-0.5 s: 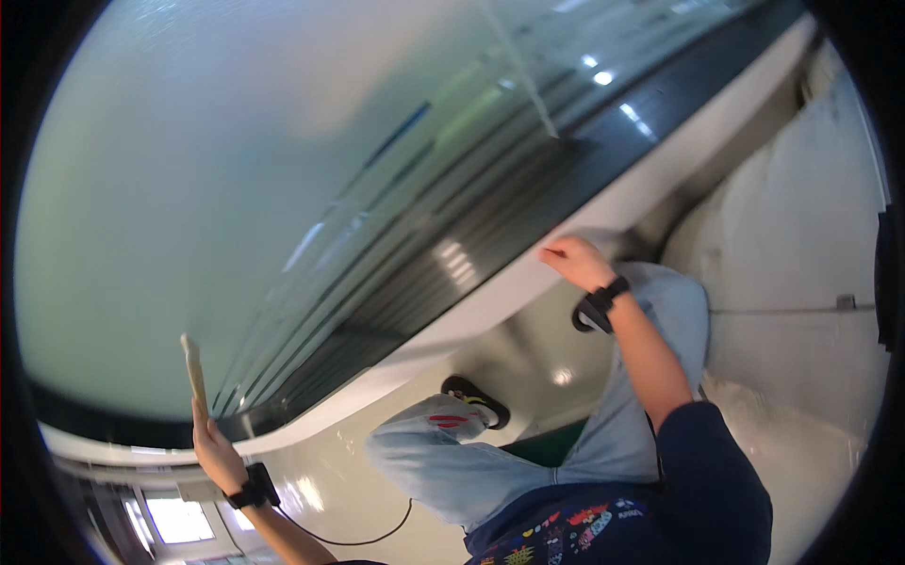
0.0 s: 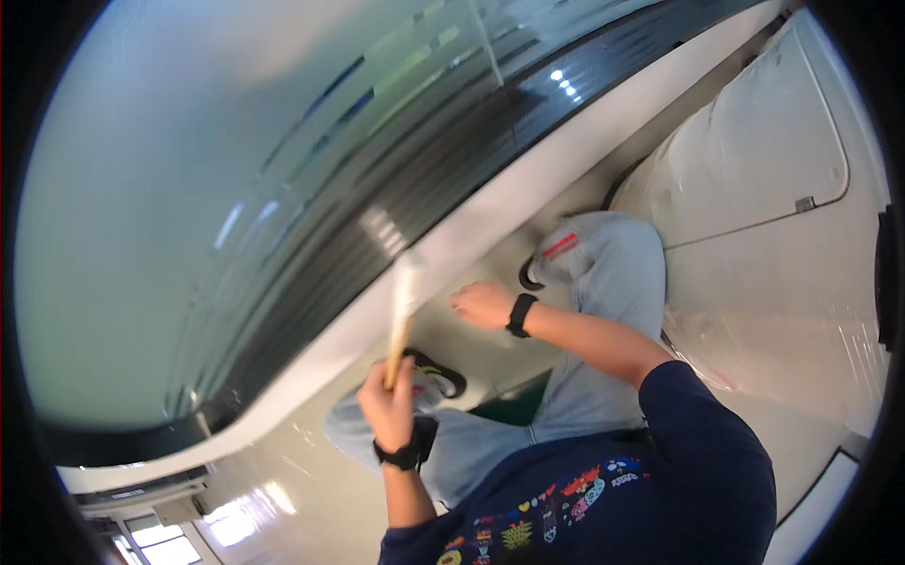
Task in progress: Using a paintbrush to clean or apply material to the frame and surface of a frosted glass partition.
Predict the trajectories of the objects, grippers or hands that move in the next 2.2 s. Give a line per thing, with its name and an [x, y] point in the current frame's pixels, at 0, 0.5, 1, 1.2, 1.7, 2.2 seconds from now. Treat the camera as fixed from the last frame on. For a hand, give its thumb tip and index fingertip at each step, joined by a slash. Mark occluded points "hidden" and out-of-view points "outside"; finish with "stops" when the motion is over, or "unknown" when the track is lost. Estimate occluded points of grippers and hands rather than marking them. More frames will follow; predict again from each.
wooden-handled paintbrush: [402, 322] [505, 382] [493, 346] [491, 339] [500, 355] [517, 356]
left hand: [406, 365]/[402, 366] [478, 411]/[473, 403] [453, 380]/[452, 375] [456, 375]/[456, 371] [466, 387]/[466, 383] [484, 386]/[477, 385]
right hand: [459, 310]/[463, 307] [464, 418]/[461, 414] [452, 408]/[446, 402] [452, 417]/[449, 412] [483, 411]/[477, 403] [462, 408]/[462, 401]

